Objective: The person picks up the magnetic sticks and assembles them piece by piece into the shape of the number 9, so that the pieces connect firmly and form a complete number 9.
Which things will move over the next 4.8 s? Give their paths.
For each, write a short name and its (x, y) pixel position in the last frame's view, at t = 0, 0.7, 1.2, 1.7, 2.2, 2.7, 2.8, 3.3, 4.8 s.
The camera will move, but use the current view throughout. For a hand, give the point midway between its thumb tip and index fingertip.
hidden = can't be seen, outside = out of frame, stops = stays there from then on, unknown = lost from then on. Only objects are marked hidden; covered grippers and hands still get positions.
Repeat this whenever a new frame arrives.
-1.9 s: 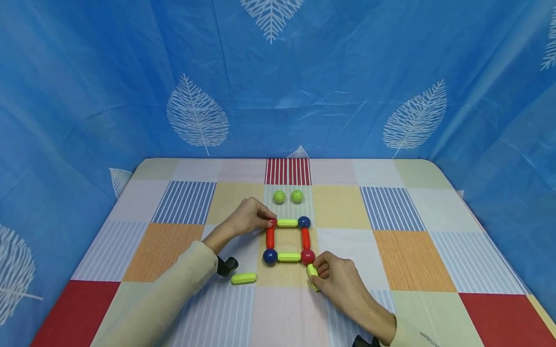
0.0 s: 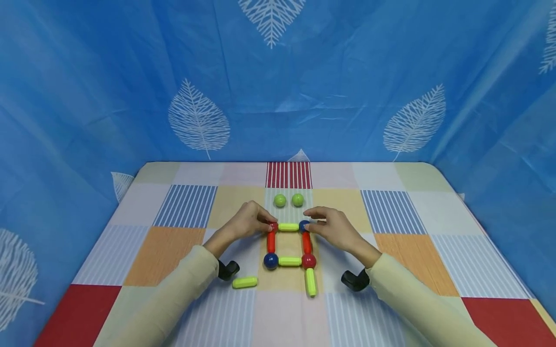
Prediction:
green magnetic ball: (280, 200) (280, 200) (278, 201) (264, 208) (252, 227) (248, 251) (249, 255) (256, 275) (314, 312)
left hand: (277, 226) (281, 207) (284, 201) (268, 207) (257, 226) (253, 250) (253, 256) (262, 278) (320, 317)

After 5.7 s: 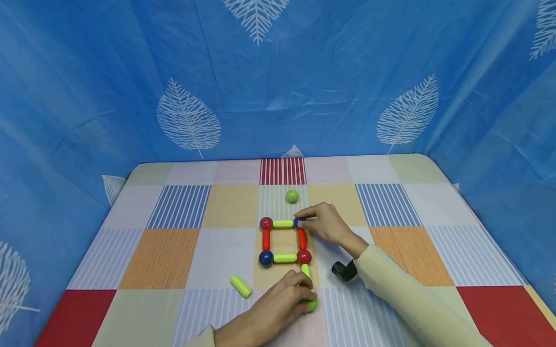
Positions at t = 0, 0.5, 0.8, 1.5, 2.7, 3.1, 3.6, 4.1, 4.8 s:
lime-green magnetic stick: (241, 285) (241, 285) (241, 285) (245, 290) (257, 303) (275, 306) (286, 302) (291, 301) (292, 302)
left hand: (315, 307) (315, 307) (316, 307) (265, 291) (261, 309) (279, 312) (291, 309) (295, 307) (296, 308)

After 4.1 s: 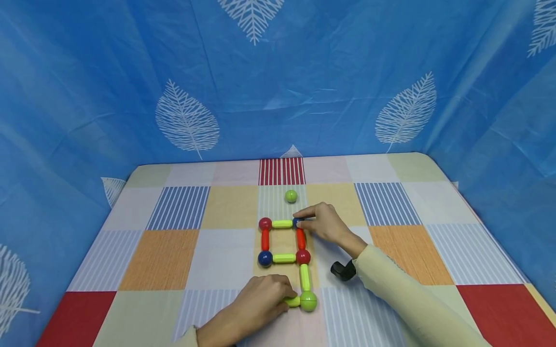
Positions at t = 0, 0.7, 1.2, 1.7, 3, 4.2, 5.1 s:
green magnetic ball: (291, 196) (291, 196) (291, 196) (291, 196) (292, 197) (245, 223) (247, 273)
left hand: (294, 307) (295, 307) (294, 308) (295, 298) (295, 196) (250, 221) (253, 274)

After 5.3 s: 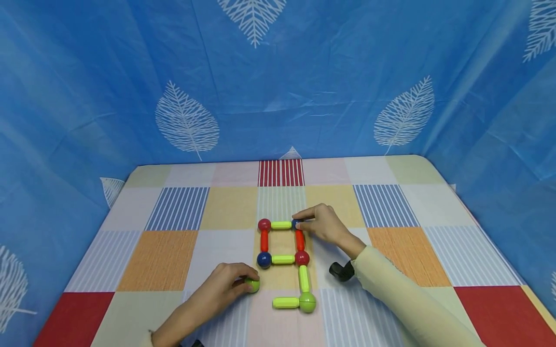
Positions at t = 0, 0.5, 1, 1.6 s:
green magnetic ball: (252, 284) (260, 299) (265, 302) hidden
left hand: (258, 287) (269, 303) (275, 307) unknown

